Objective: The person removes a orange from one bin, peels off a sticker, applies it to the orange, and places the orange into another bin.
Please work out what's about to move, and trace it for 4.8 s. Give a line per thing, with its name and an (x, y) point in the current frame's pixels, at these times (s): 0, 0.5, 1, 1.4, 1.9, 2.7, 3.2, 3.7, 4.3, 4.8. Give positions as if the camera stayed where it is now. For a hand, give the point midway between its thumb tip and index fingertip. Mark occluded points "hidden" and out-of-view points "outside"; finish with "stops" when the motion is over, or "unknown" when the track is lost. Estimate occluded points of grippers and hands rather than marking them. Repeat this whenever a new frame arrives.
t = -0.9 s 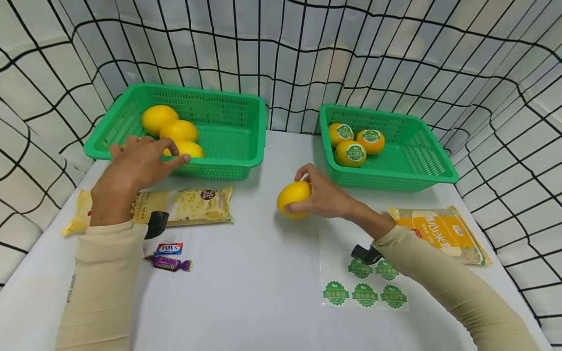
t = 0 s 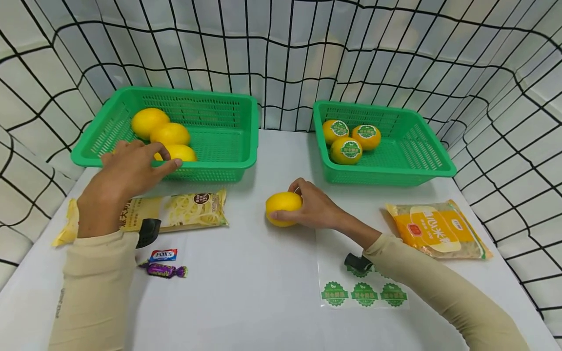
round green sticker: (335, 293) (335, 293) (335, 293) (335, 293) (335, 293) (332, 298) (321, 255) (292, 202) stops
backing sheet with green stickers: (361, 267) (361, 267) (361, 267) (361, 267) (361, 267) (361, 267) (352, 263) (348, 257) stops
left hand: (164, 162) (176, 160) (250, 196) (266, 201) (267, 203) (265, 205) (265, 205) (265, 204) (264, 204) (267, 200)
right hand: (272, 205) (276, 203) (281, 204) (286, 205) (333, 245) (317, 293) (311, 246) (284, 193) (278, 201) (278, 202)

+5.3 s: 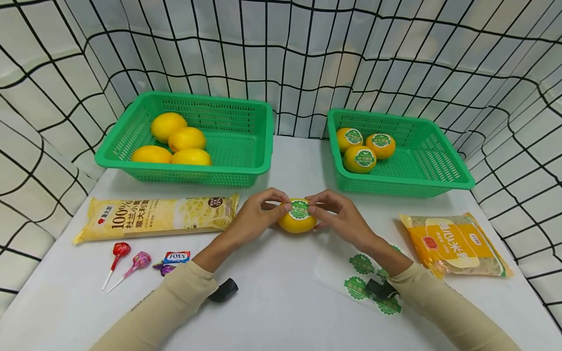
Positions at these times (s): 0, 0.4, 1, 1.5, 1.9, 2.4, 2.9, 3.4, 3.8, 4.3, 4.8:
yellow-orange citrus fruit: (298, 216) (297, 217) (298, 217) (297, 218) (300, 217) (316, 217) (363, 209) (409, 157) (410, 137) (401, 157) (399, 166)
round green sticker: (299, 209) (299, 212) (299, 212) (299, 213) (300, 211) (318, 213) (367, 207) (411, 153) (406, 134) (396, 155) (397, 161)
left hand: (280, 205) (279, 208) (282, 212) (278, 209) (279, 205) (293, 202) (315, 160) (328, 152) stops
right hand: (299, 208) (299, 208) (297, 206) (296, 205) (296, 204) (310, 205) (356, 197) (399, 147) (397, 131) (384, 152) (385, 159)

